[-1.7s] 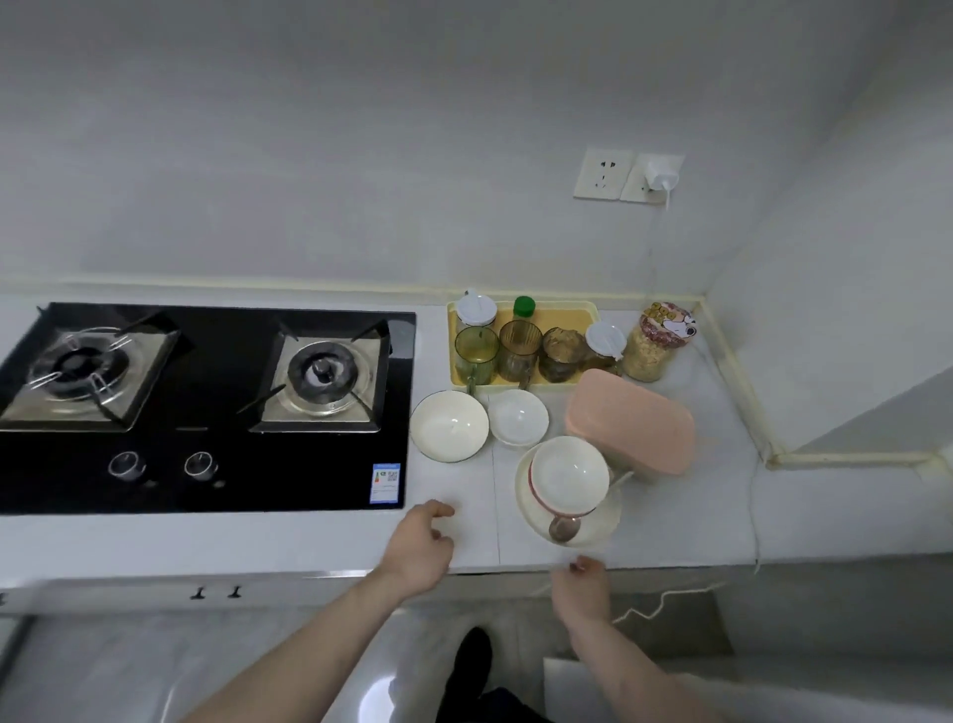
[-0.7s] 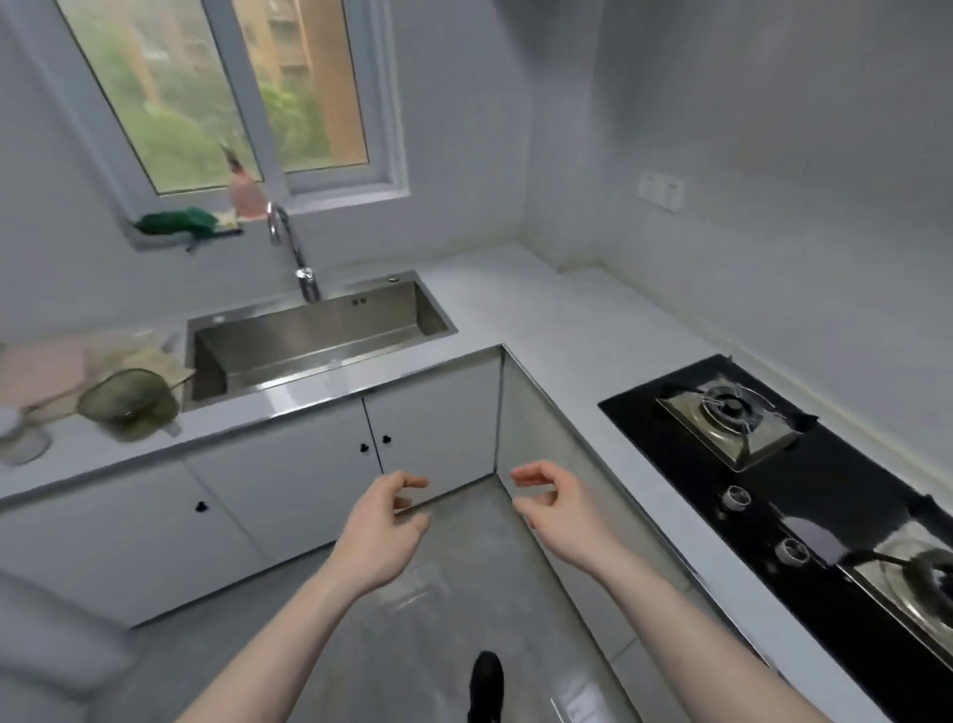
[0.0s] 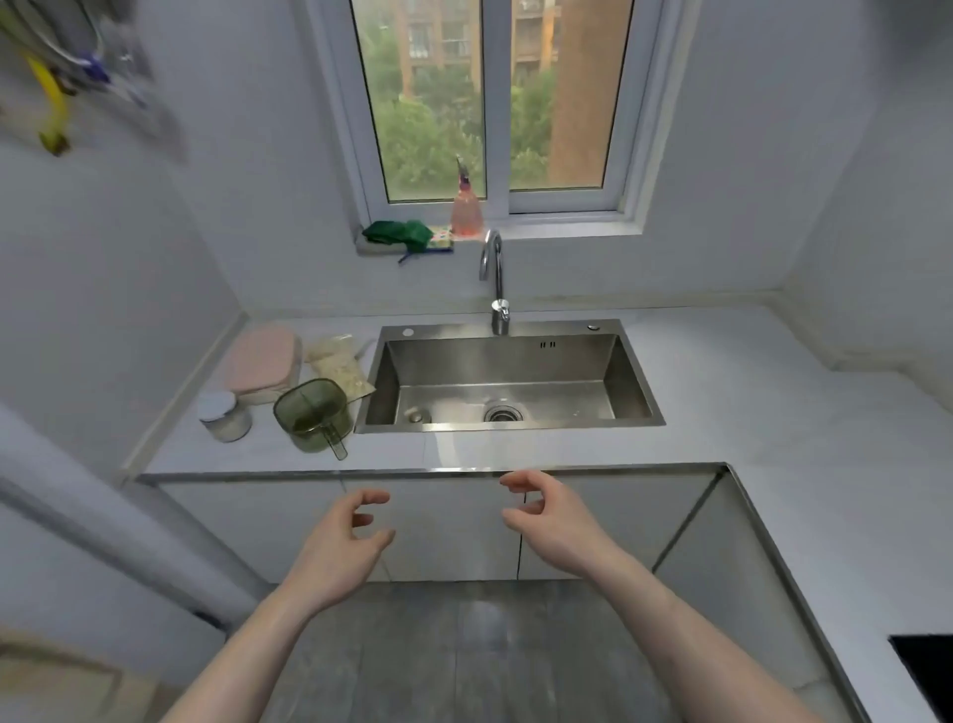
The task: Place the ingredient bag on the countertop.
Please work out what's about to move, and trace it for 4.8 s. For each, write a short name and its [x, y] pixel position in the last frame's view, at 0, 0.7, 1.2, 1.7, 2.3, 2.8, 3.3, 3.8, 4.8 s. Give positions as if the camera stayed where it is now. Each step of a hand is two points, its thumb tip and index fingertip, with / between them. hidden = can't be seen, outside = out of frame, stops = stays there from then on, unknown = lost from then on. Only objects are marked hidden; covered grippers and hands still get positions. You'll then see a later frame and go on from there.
green translucent seasoning box with handle: [314, 414] [312, 401] [320, 417] [333, 433] [327, 430] [345, 425] [385, 418] [445, 407] outside
clear zip bag of oats: [347, 376] [347, 376] [347, 376] [347, 376] [347, 376] [347, 376] [343, 375] [359, 370] [694, 572]
left hand: [390, 528]/[388, 498] [294, 393]/[288, 385] [309, 410]/[293, 386] [323, 425]/[304, 402] [324, 382]/[318, 394] [337, 386]/[338, 392] [336, 397]/[336, 396] [348, 343]/[347, 345] [711, 531]/[707, 531]
right hand: [509, 510]/[500, 482] [390, 407]/[391, 392] [386, 420]/[389, 407] [365, 448]/[372, 442] [334, 440]/[345, 444] [349, 446]/[352, 444] [375, 451]/[379, 448] [421, 448]/[428, 450] outside

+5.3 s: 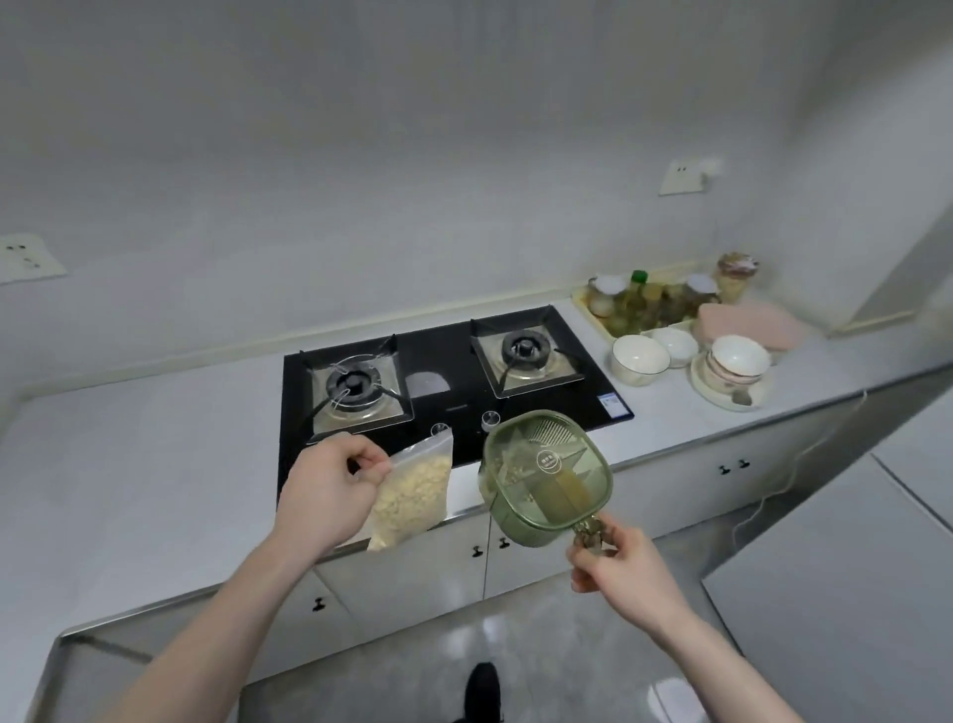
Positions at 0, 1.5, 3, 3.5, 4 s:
green translucent seasoning box with handle: [543, 476] [695, 401] [671, 402] stops
clear zip bag of oats: [411, 493] [619, 346] [696, 286] [752, 260] [816, 241]
left hand: [386, 466]/[388, 469] [606, 329]/[615, 326] [679, 267]/[683, 269] [711, 224]/[708, 220] [706, 237]/[700, 238]
right hand: [578, 559]/[575, 551] [750, 415]/[737, 411] [727, 279]/[718, 263] [766, 237]/[768, 237] [833, 219]/[829, 224]

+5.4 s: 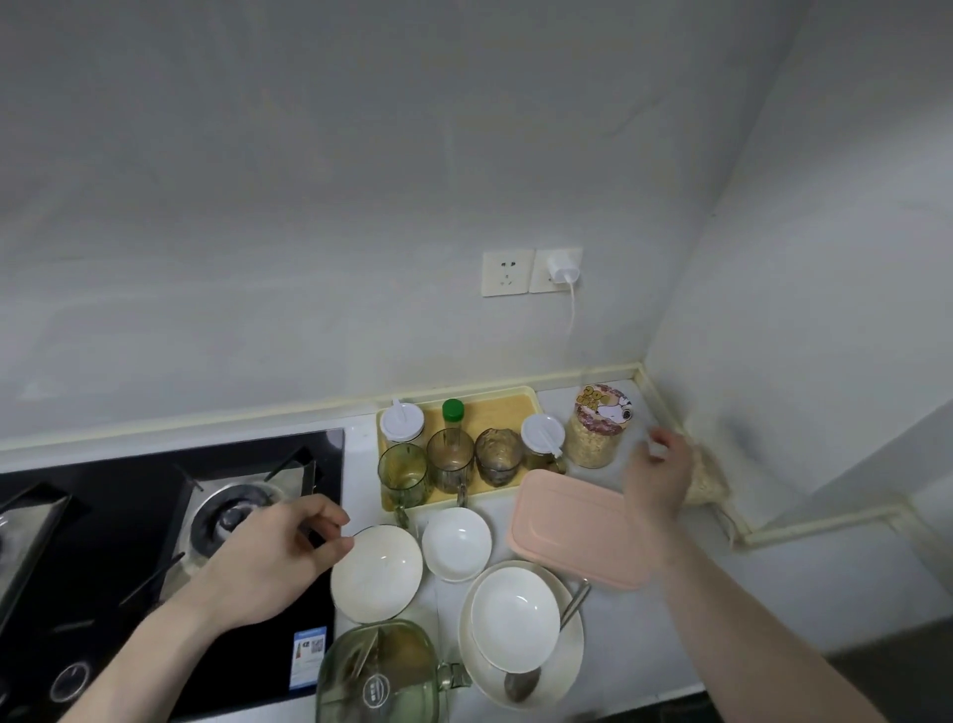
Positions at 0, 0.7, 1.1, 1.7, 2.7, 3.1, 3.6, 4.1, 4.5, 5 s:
left hand: [352, 544]/[347, 532] outside unknown
right hand: [640, 447]/[646, 435] [121, 699]/[92, 664] outside unknown

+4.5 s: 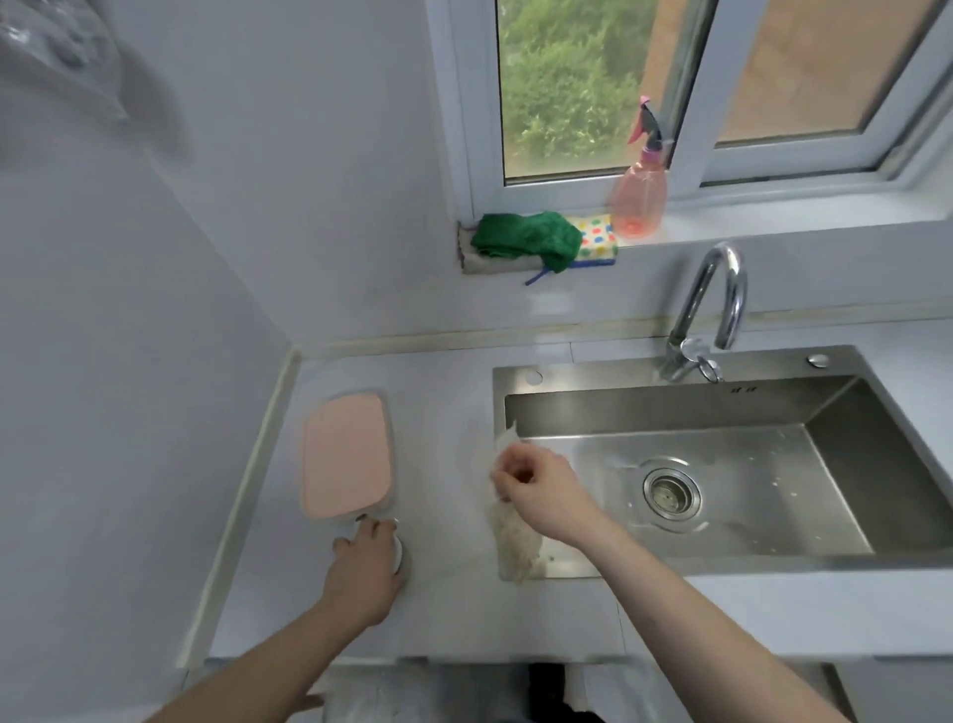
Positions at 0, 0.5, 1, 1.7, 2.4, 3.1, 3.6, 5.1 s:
clear zip bag of oats: [514, 525] [678, 720] outside hidden hidden hidden hidden hidden
glass jar with white lid: [390, 555] [537, 630] outside hidden hidden hidden hidden hidden
left hand: [407, 559]/[391, 525] [546, 671]/[554, 596] outside unknown
right hand: [500, 477]/[499, 485] outside unknown

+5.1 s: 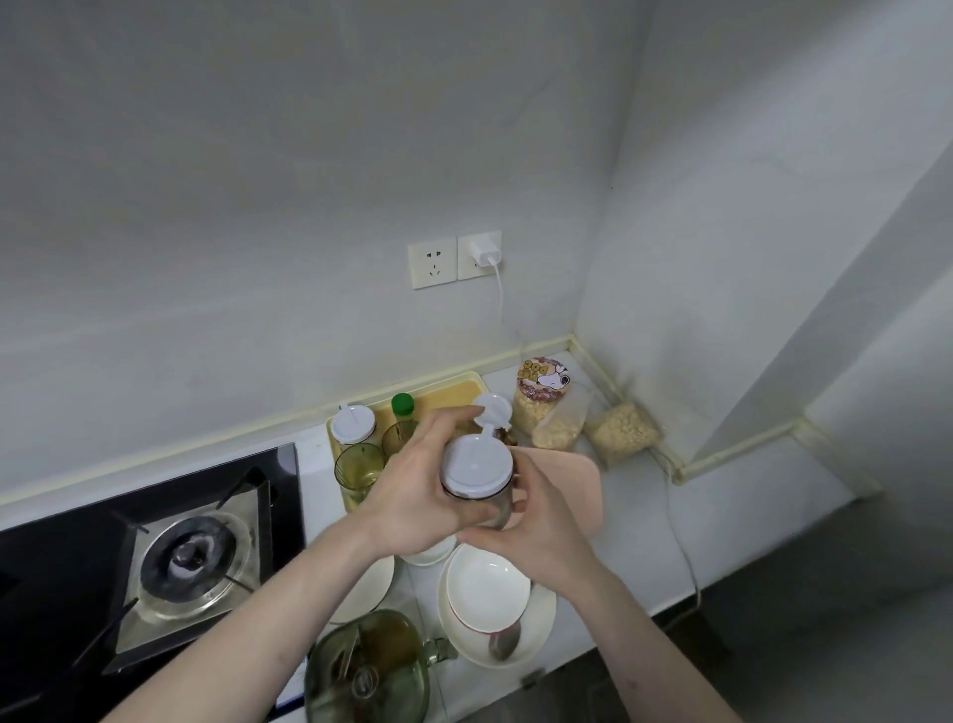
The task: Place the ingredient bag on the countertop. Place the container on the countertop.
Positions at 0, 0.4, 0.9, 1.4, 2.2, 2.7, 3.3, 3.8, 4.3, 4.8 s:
glass jar with white lid: [478, 476] [575, 463] [657, 478] [638, 477] [633, 503] hidden hidden hidden hidden hidden
left hand: [500, 512]/[485, 411] [495, 495]/[487, 414] [427, 508]/[428, 459] [388, 541]/[383, 494] [249, 691]/[234, 631] unknown
right hand: [460, 531]/[486, 459] [544, 487]/[586, 449] [627, 470]/[672, 487] [609, 483]/[656, 484] [553, 481]/[575, 452] outside unknown

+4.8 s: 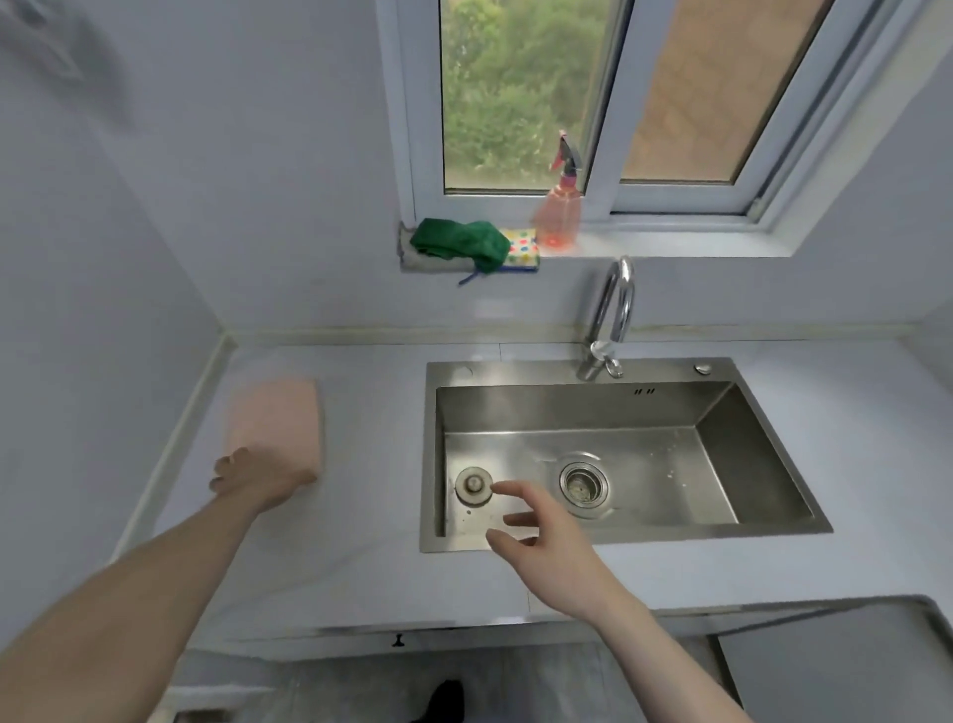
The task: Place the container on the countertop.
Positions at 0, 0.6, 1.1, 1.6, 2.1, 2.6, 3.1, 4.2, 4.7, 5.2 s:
food container with pink lid: [277, 431] [298, 441] [343, 539] [386, 557] [515, 548] outside outside hidden hidden hidden
left hand: [316, 469]/[256, 458] [334, 475]/[243, 446] [360, 563]/[289, 530] [342, 575]/[332, 572] [466, 577]/[459, 554] outside/[894, 712] outside unknown
right hand: [492, 529]/[493, 488] [470, 532]/[475, 498] [395, 583]/[412, 554] [415, 598]/[418, 571] [563, 628]/[572, 595] outside outside unknown

